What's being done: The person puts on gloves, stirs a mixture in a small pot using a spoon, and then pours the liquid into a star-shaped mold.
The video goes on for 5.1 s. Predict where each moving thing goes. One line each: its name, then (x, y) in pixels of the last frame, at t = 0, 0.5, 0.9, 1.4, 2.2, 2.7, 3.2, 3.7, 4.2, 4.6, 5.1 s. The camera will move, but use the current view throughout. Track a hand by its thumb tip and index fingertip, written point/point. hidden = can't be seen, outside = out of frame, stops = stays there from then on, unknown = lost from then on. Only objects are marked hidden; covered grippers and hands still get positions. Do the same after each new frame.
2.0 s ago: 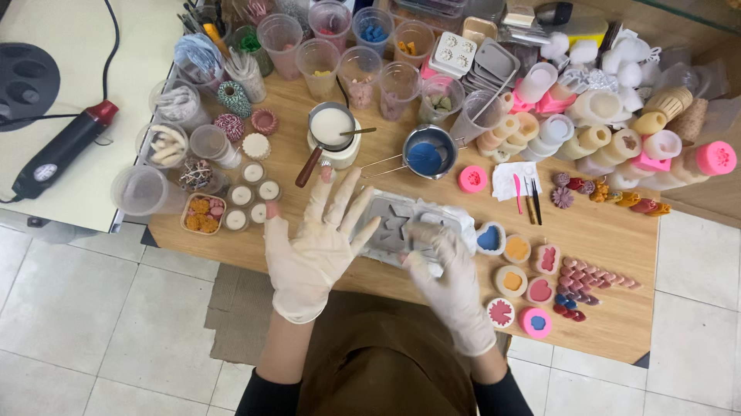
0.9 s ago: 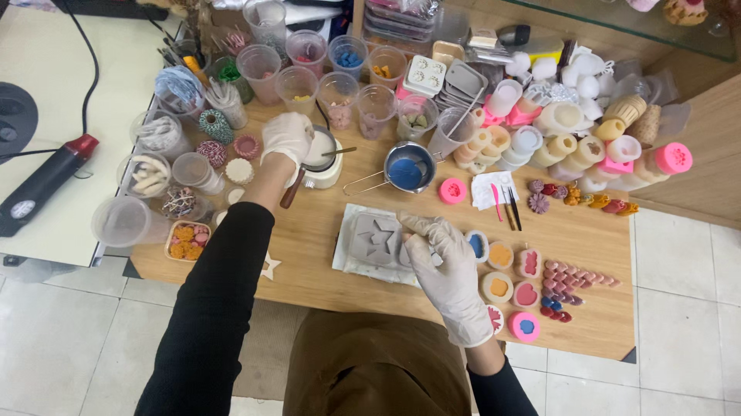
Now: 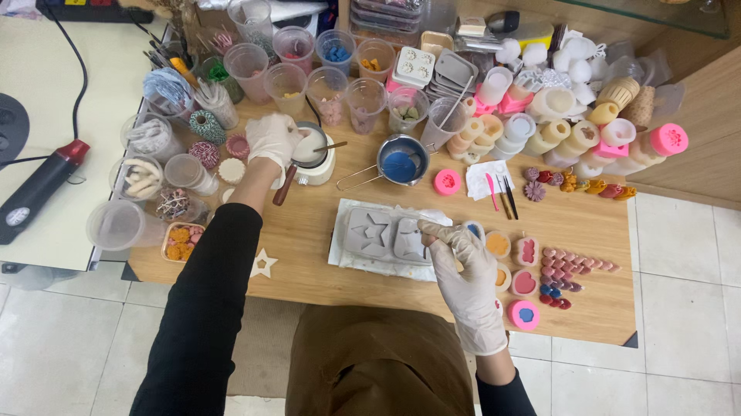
small metal pot with wooden handle: (308, 147) (308, 147) (308, 147) (308, 147) (336, 167) (335, 157) stops
small metal spoon: (330, 147) (330, 147) (330, 147) (330, 147) (357, 167) (344, 153) (330, 144) (315, 134) (306, 128) (301, 116) (297, 115)
left hand: (305, 134)/(296, 136) (309, 131)/(307, 130) (316, 123)/(312, 134) (307, 108)/(324, 122) (326, 211)/(323, 208) (324, 182)/(330, 197) (329, 184)/(329, 203) (332, 186)/(333, 204) (331, 186)/(332, 203) (333, 185)/(331, 203) (328, 185)/(326, 191)
right hand: (432, 242)/(425, 227) (443, 245)/(437, 230) (459, 243)/(455, 227) (473, 219)/(463, 207) (376, 169)/(382, 170) (377, 156)/(371, 160) (368, 151)/(361, 154) (351, 142)/(348, 147) (349, 140)/(346, 143) (354, 133)/(352, 132) (353, 138)/(346, 134)

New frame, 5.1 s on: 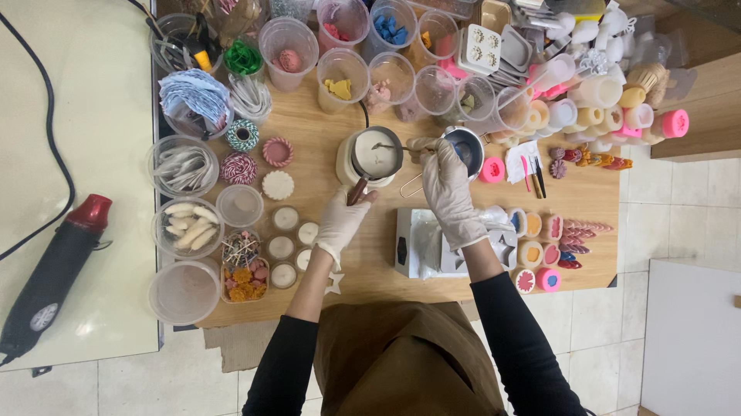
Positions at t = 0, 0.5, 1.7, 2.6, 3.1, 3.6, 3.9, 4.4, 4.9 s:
left hand: (376, 194)/(365, 195) (373, 192)/(356, 189) (369, 191)/(362, 195) (379, 201)/(367, 209) (384, 201)/(369, 207) (387, 203)/(372, 209) (376, 207)/(367, 198) (385, 217)/(372, 214) (388, 220)/(376, 219)
right hand: (426, 152)/(416, 145) (402, 142)/(401, 142) (397, 144)/(392, 144) (414, 143)/(411, 142) (407, 144)/(404, 144) (398, 148)/(391, 150) (401, 144)/(394, 144) (417, 137)/(415, 140) (407, 145)/(401, 142)

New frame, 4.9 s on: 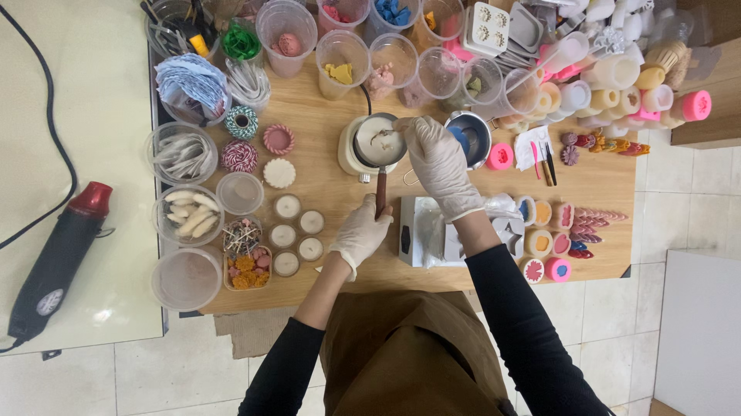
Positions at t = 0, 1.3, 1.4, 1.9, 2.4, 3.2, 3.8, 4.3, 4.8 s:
left hand: (390, 208)/(378, 207) (390, 205)/(390, 209) (391, 204)/(393, 207) (394, 203)/(397, 207) (395, 205)/(399, 208) (407, 200)/(409, 211) (410, 199)/(412, 207) (412, 198)/(413, 208) (418, 190)/(420, 202)
right hand: (408, 130)/(402, 128) (416, 138)/(407, 133) (413, 140)/(405, 139) (409, 141)/(400, 136) (400, 139)/(399, 140) (411, 141)/(405, 139) (407, 149)/(398, 141) (405, 138)/(397, 136) (408, 139)/(405, 140)

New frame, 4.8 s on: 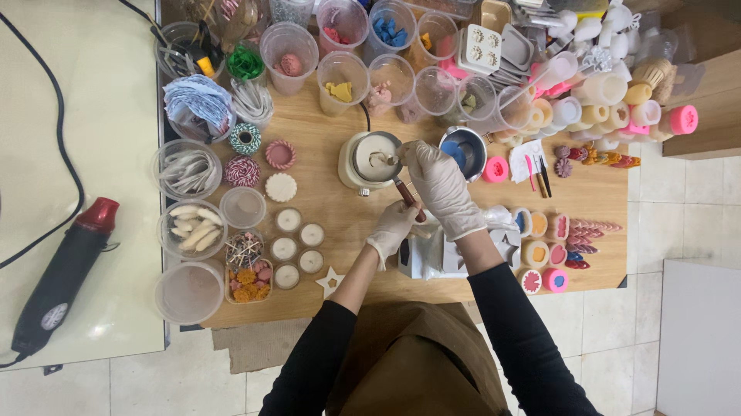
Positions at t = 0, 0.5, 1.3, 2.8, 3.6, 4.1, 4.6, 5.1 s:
left hand: (418, 203)/(420, 215) (419, 203)/(422, 213) (420, 202)/(424, 213) (421, 199)/(426, 211) (422, 201)/(425, 210) (417, 202)/(423, 212) (412, 205)/(417, 213) (406, 211)/(410, 217)

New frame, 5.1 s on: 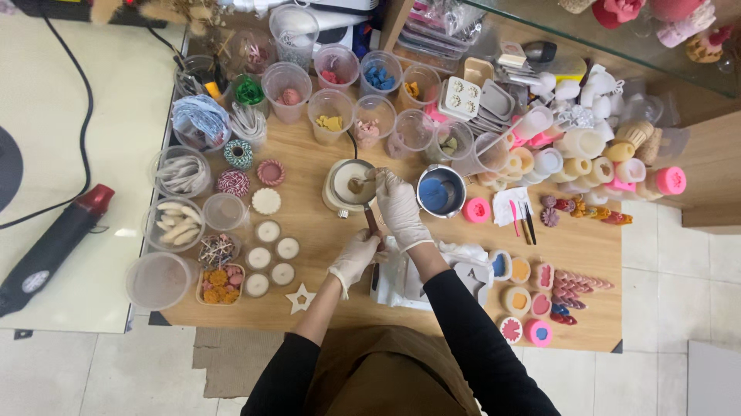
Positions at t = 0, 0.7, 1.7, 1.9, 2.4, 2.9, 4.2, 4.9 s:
left hand: (379, 233)/(383, 240) (333, 241)/(326, 216) (317, 225)/(322, 205) stops
right hand: (380, 173)/(374, 175) (367, 183)/(363, 181) (362, 185)/(359, 183) (365, 182)/(361, 181) (364, 178)/(361, 179) (371, 171)/(367, 174) stops

